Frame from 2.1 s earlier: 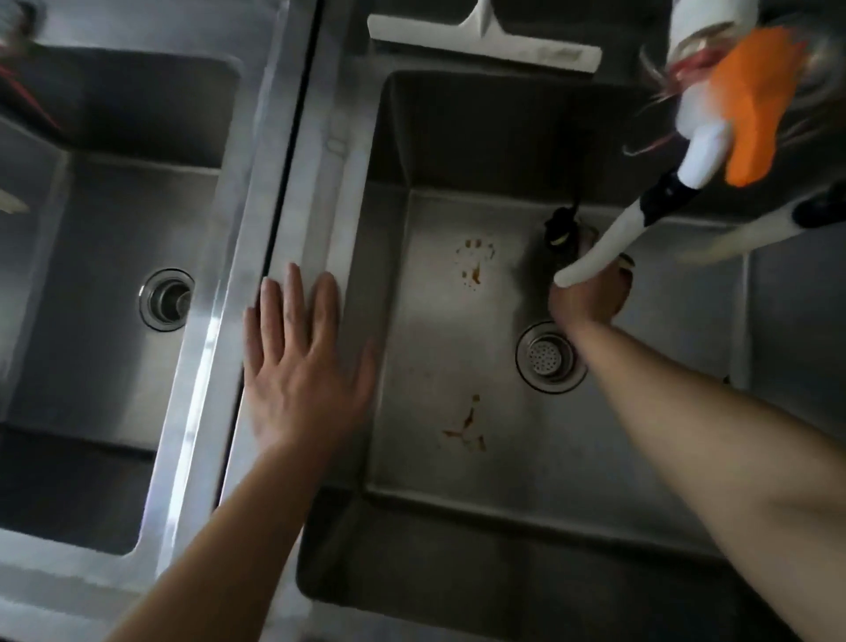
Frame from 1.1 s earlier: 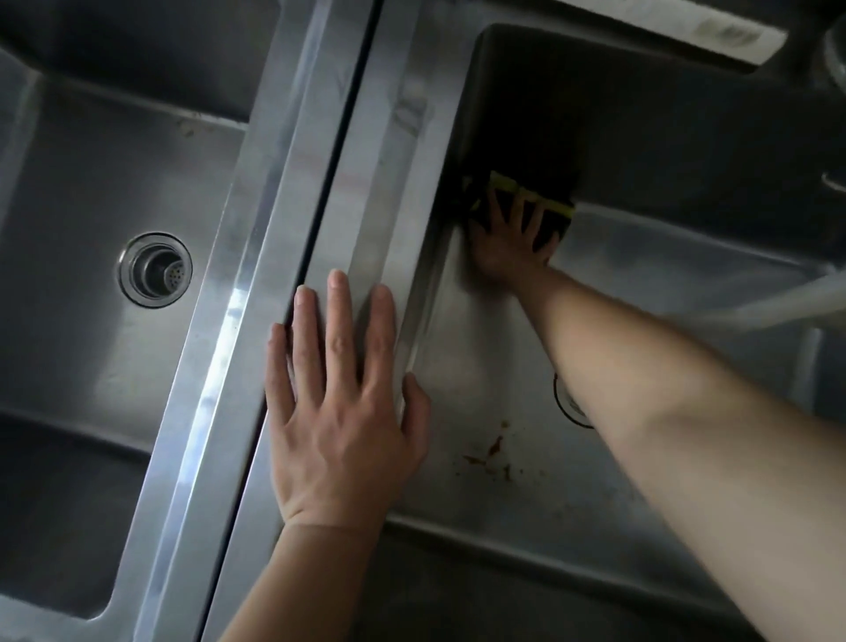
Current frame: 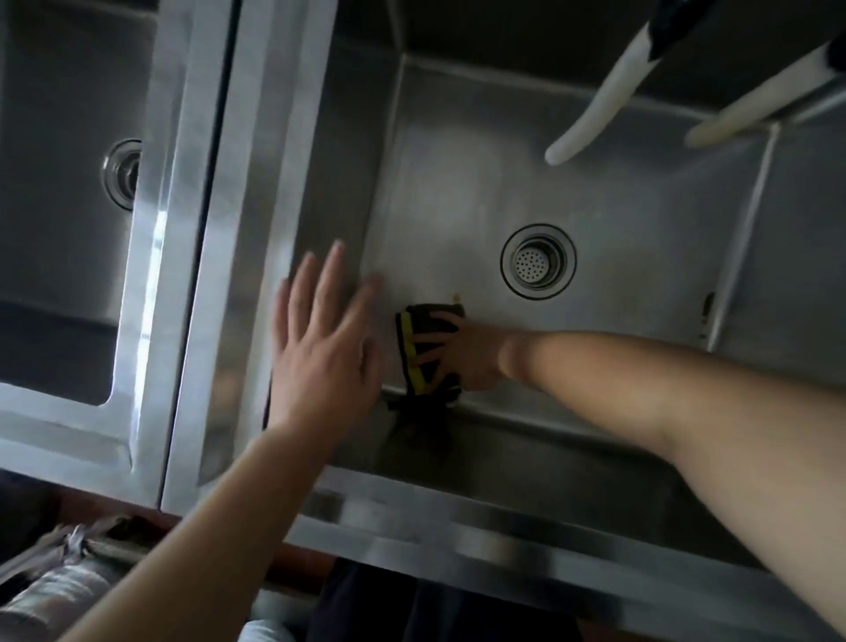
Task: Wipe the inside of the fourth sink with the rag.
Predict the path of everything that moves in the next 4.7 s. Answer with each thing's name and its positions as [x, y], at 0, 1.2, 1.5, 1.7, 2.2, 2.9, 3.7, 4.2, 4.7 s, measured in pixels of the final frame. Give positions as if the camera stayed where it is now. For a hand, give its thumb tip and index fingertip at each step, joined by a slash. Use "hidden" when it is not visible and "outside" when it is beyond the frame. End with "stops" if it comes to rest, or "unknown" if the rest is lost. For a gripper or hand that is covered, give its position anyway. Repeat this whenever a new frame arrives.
dark grey and yellow rag: [431, 349] [459, 307] [493, 341] [394, 346] [540, 374] [627, 435] [527, 341] [466, 170] [478, 158]
left hand: [372, 344]/[373, 288] [295, 327]/[249, 254] [296, 324]/[252, 252] [299, 325]/[251, 251] [316, 350]/[261, 252] [514, 424]/[527, 395] [496, 365]/[535, 353] [487, 208]/[487, 168] [490, 193]/[487, 156]
right hand: [454, 385]/[431, 386] [464, 357]/[435, 329] [469, 386]/[452, 349] [377, 389]/[361, 367] [533, 421]/[510, 392] [621, 397]/[624, 375] [593, 386]/[592, 387] [563, 346]/[620, 335] [570, 351]/[641, 353]

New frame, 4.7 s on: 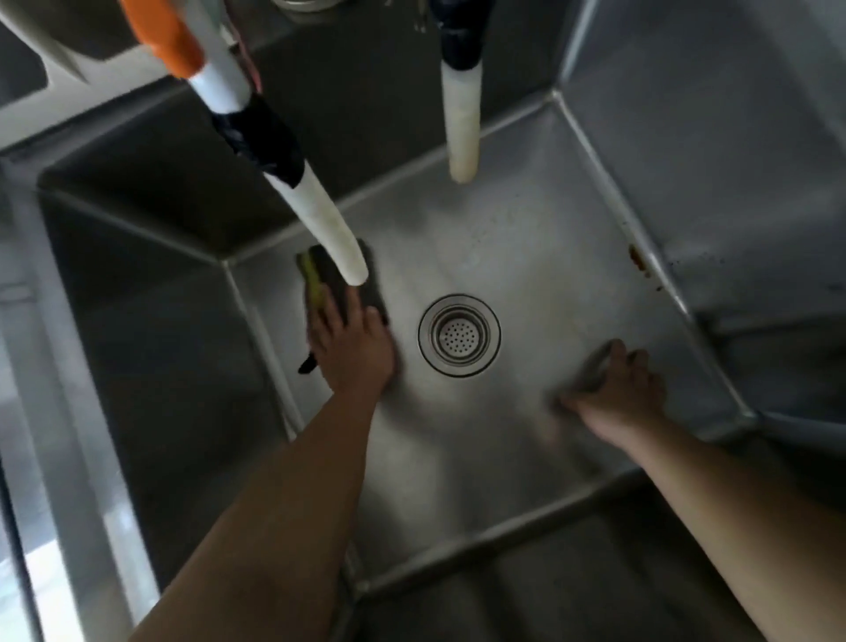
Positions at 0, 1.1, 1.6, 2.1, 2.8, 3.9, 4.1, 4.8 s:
dark grey and yellow rag: [337, 291] [472, 198] [539, 138] [617, 275] [586, 323] [525, 381] [539, 335] [570, 472]
left hand: [369, 310]/[346, 282] [491, 225]/[459, 183] [563, 155]/[541, 111] [645, 304]/[634, 255] [594, 356]/[597, 311] [546, 428]/[537, 378] [560, 375]/[551, 319] [552, 532]/[551, 482]
right hand: [550, 394]/[617, 343] [735, 135]/[710, 54] [768, 113]/[752, 31] [792, 125]/[751, 34] [744, 513]/[749, 506] [759, 504]/[770, 513] [754, 507]/[772, 523] [760, 505]/[765, 511]

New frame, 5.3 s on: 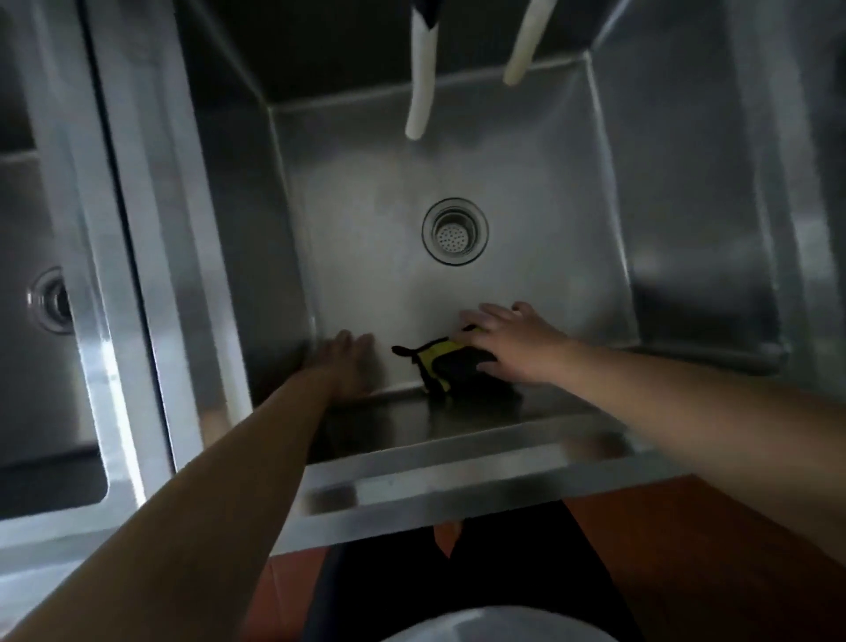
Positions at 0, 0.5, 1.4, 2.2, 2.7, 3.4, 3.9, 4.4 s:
dark grey and yellow rag: [456, 367] [420, 329] [347, 279] [368, 343] [547, 337] [675, 323] [831, 368] [612, 322]
left hand: [373, 381]/[368, 334] [376, 383]/[375, 330] [255, 346]/[193, 302] [256, 340]/[207, 298] [293, 353]/[256, 311] [605, 338]/[623, 303] [792, 365]/[804, 287] [620, 301]/[588, 295]
right hand: [476, 367]/[451, 336] [442, 337]/[412, 320] [366, 292]/[342, 283] [391, 354]/[362, 356] [533, 343]/[513, 333] [742, 348]/[706, 293] [837, 363]/outside [601, 356]/[603, 288]

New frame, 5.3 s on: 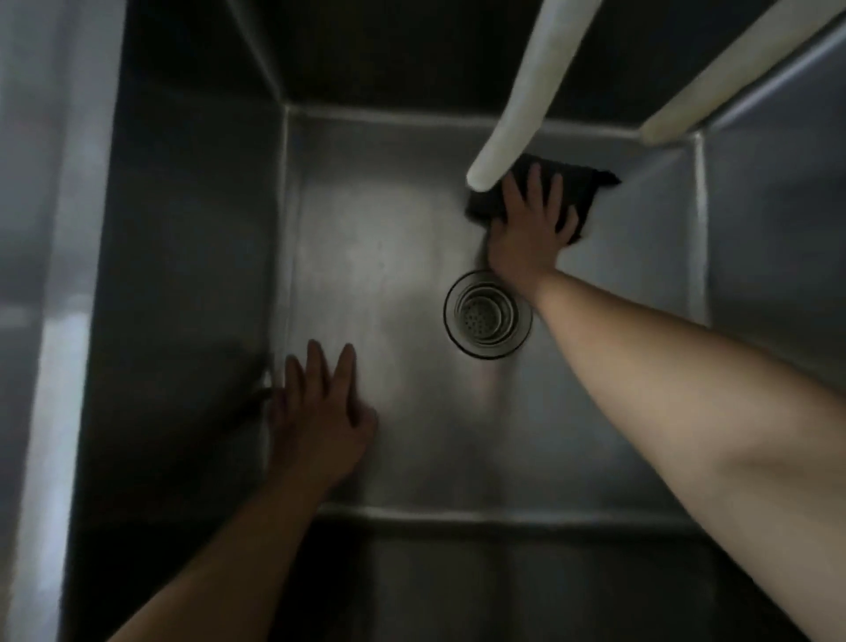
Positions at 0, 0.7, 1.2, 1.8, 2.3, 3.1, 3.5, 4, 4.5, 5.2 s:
dark grey and yellow rag: [545, 196] [364, 146] [329, 464] outside outside outside outside outside hidden hidden
left hand: [374, 404]/[345, 341] [168, 509]/[167, 395] outside/[24, 627] outside/[389, 639] outside outside outside outside unknown
right hand: [503, 228]/[512, 174] [329, 189]/[326, 139] [352, 512]/[306, 494] outside outside outside outside outside unknown

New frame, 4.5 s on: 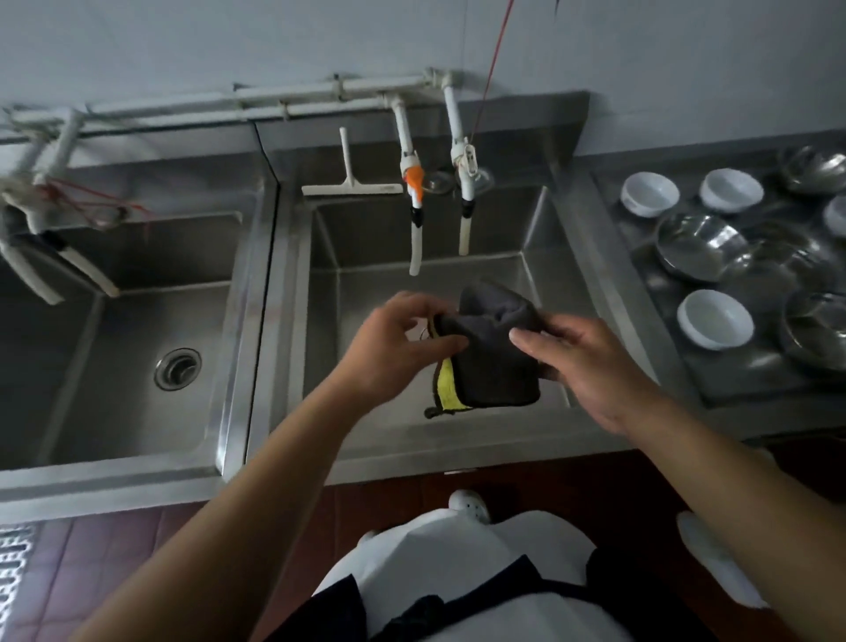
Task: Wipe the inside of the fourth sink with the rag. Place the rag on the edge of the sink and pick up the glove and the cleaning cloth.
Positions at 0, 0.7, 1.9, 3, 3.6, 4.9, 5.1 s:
dark grey and yellow rag: [485, 349] [309, 435] [566, 473] [592, 417] hidden hidden hidden
left hand: [462, 344]/[460, 319] [233, 457]/[239, 434] [502, 472]/[514, 458] [572, 477]/[575, 421] outside outside outside
right hand: [512, 333]/[497, 318] [368, 390]/[361, 385] [645, 480]/[649, 463] [621, 437]/[614, 403] outside outside outside

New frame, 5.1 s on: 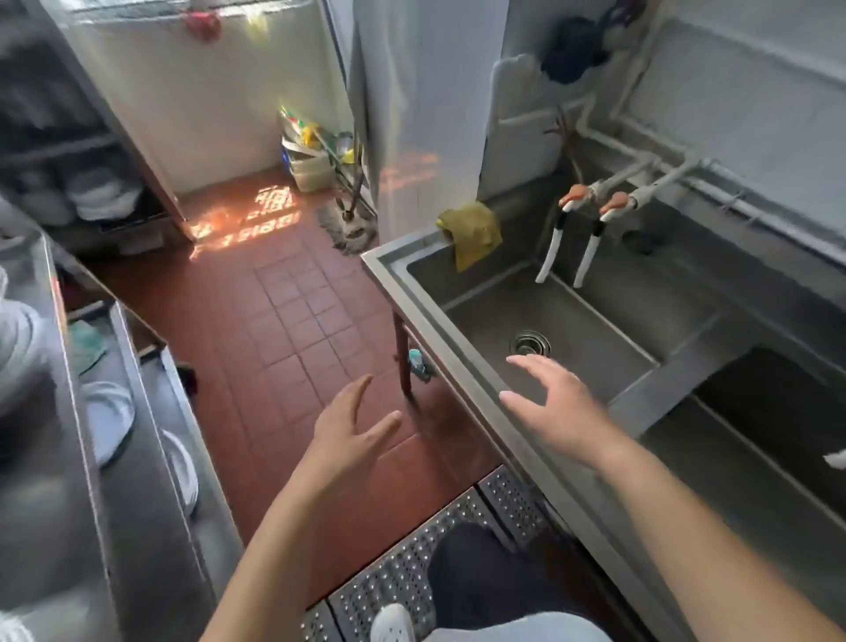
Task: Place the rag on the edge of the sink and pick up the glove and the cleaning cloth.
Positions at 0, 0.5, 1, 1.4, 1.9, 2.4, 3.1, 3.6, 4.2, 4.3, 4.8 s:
yellow rubber gloves with yellow cleaning cloth: [469, 232] [469, 232] [464, 229] [460, 224] [448, 227] [416, 256] [415, 242] [463, 258] [639, 539] outside outside
left hand: [400, 413]/[370, 370] [428, 229]/[426, 226] [460, 221]/[452, 221] [446, 213]/[447, 203] [426, 211]/[435, 197] [396, 231]/[404, 226] [386, 231]/[402, 217] [454, 221]/[466, 199] [651, 449]/[696, 447] [765, 604]/[826, 611] unknown
right hand: [501, 397]/[505, 362] [486, 225]/[497, 217] [480, 211]/[485, 214] [482, 206]/[482, 193] [460, 233]/[468, 221] [423, 256]/[433, 259] [415, 246]/[422, 226] [475, 246]/[489, 232] [689, 603]/[750, 604] outside unknown

